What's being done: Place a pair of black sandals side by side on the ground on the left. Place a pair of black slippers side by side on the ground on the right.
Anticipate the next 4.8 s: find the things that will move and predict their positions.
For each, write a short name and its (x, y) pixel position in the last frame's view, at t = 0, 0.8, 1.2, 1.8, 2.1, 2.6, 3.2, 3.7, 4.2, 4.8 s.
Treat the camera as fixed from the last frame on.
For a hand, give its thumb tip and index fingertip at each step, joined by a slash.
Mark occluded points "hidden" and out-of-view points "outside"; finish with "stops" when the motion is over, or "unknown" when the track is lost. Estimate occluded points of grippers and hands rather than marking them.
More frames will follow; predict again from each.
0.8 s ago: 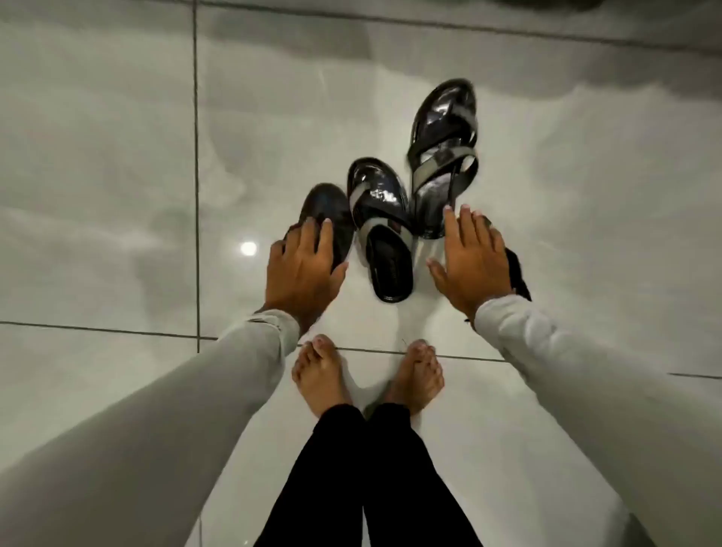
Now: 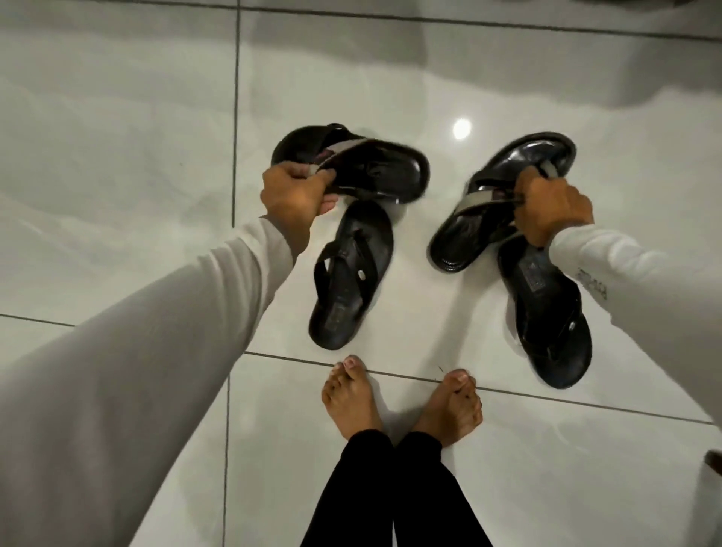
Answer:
black sandal with grey straps: (352, 165) (247, 177) (205, 183) (235, 163) (240, 163) (246, 102) stops
black sandal with grey straps: (500, 201) (344, 131) (282, 124) (285, 143) (294, 145) (304, 89) stops
black flip-flop slipper: (351, 274) (351, 274) (351, 274) (351, 274) (351, 274) (351, 274) (356, 261) (493, 230) (477, 227) (515, 212)
black flip-flop slipper: (546, 310) (546, 310) (546, 310) (546, 310) (546, 310) (546, 310) (528, 312) (613, 294) (665, 283) (584, 228)
right hand: (525, 209)/(528, 185) (379, 126)/(363, 115) (297, 147)/(275, 120) (288, 180)/(291, 127) (278, 202)/(314, 165) (303, 182)/(324, 150) (527, 311)/(585, 299) (642, 292)/(639, 289) (702, 279)/outside (580, 250)/(622, 218)

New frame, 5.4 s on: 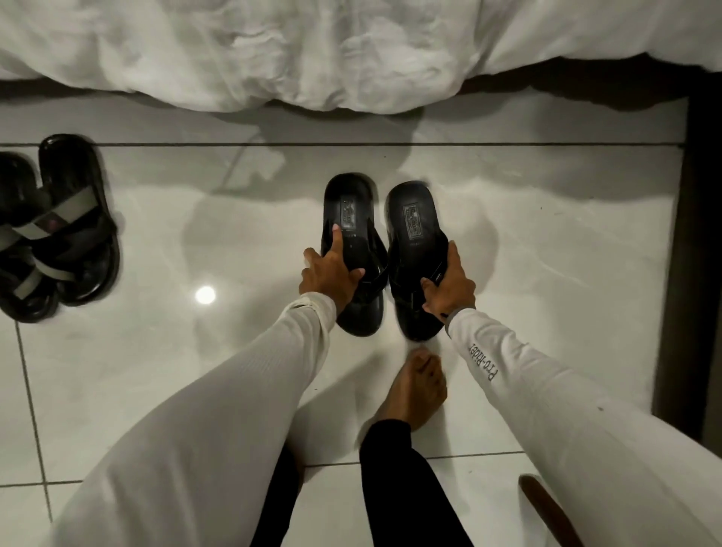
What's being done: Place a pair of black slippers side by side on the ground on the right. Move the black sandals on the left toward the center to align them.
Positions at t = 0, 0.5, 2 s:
black flip-flop slipper: (354, 254) (388, 240) (269, 235)
black flip-flop slipper: (416, 259) (456, 235) (288, 231)
left hand: (364, 271)/(335, 226) (394, 258)/(369, 213) (17, 229)/(1, 201)
right hand: (422, 282)/(452, 243) (453, 258)/(481, 221) (80, 267)/(65, 209)

